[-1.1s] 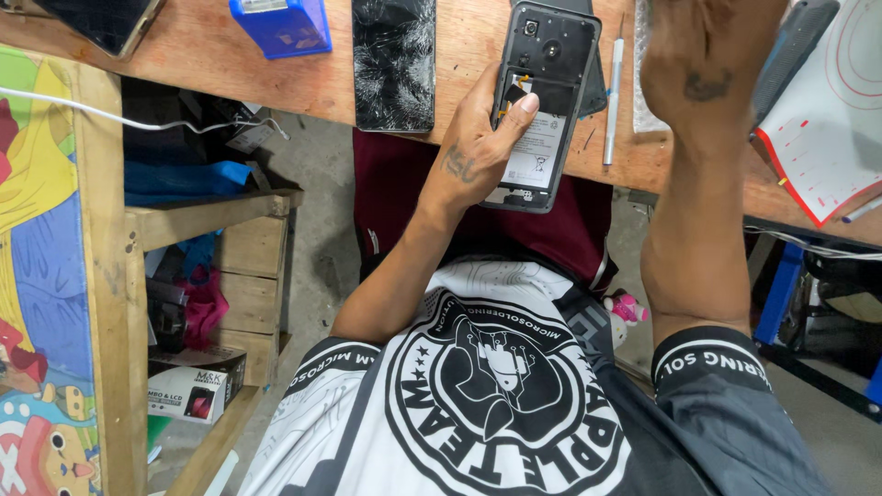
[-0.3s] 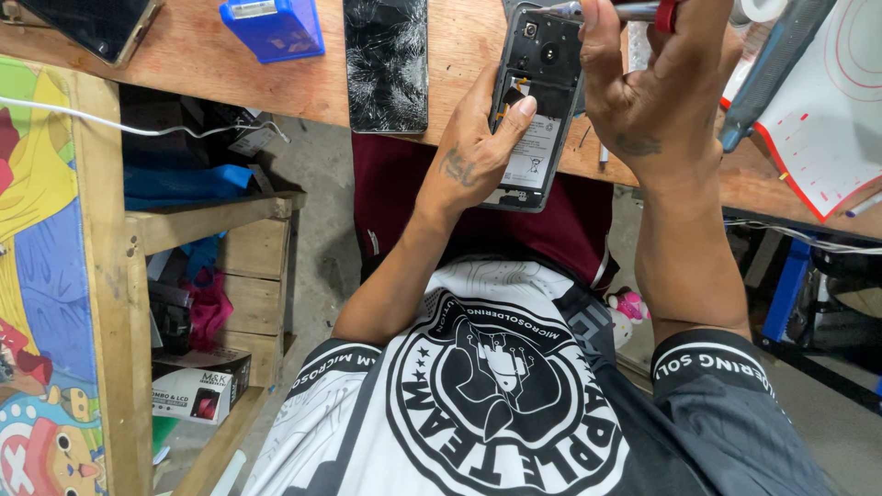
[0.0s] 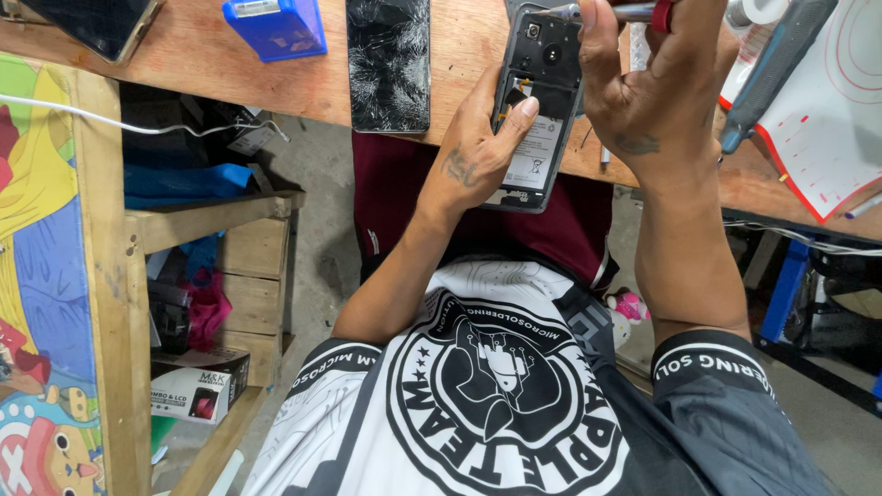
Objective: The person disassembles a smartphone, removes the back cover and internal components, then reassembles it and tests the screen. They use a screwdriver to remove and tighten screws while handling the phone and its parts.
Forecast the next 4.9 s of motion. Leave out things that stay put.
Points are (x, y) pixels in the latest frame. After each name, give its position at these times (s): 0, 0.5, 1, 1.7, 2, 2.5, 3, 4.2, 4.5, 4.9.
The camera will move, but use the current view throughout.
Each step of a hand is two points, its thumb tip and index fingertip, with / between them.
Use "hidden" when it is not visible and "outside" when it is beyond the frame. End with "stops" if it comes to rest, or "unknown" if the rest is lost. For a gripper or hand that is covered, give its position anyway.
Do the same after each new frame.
black smartphone with exposed battery: (535, 109) (537, 109) (541, 110) (536, 110) (507, 99) (481, 96) (483, 97) (504, 94) (523, 102) (528, 109)
red-capped precision screwdriver: (627, 12) (626, 9) (611, 14) (624, 21) (598, 35) (568, 53) (565, 39) (574, 22) (547, 25) (533, 25)
left hand: (535, 100)/(537, 74) (538, 102)/(537, 81) (539, 103)/(536, 75) (541, 103)/(535, 74) (500, 96)/(505, 79) (469, 96)/(472, 82) (470, 97)/(473, 72) (502, 85)/(503, 71) (526, 94)/(520, 71) (532, 95)/(522, 68)
right hand: (607, 12)/outside (595, 5)/outside (604, 22)/(639, 40) (609, 24)/(641, 42) (665, 11)/(680, 17) (565, 59)/(565, 55) (538, 48)/(558, 45) (566, 25)/(568, 28) (552, 26)/(541, 30) (541, 17)/(524, 27)

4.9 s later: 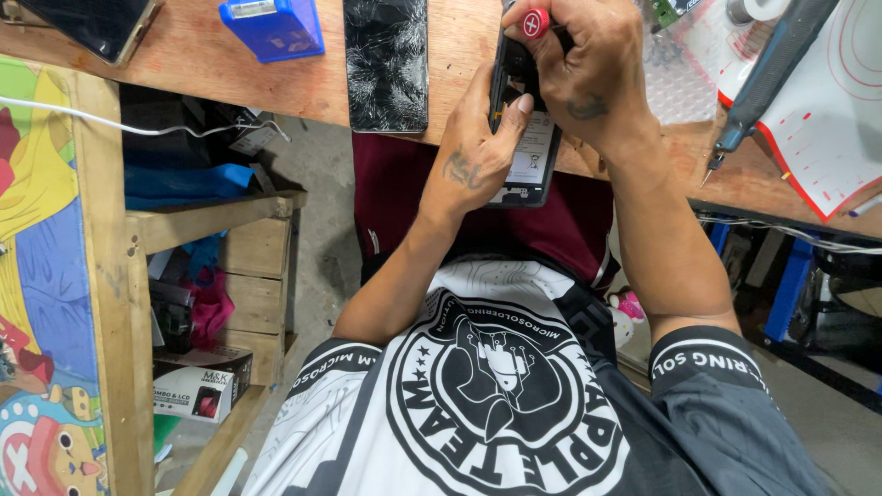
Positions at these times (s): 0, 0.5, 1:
red-capped precision screwdriver: (532, 23) (560, 26) (657, 4)
right hand: (541, 16)/(523, 25) (575, 17)/(553, 31) (624, 21)/outside

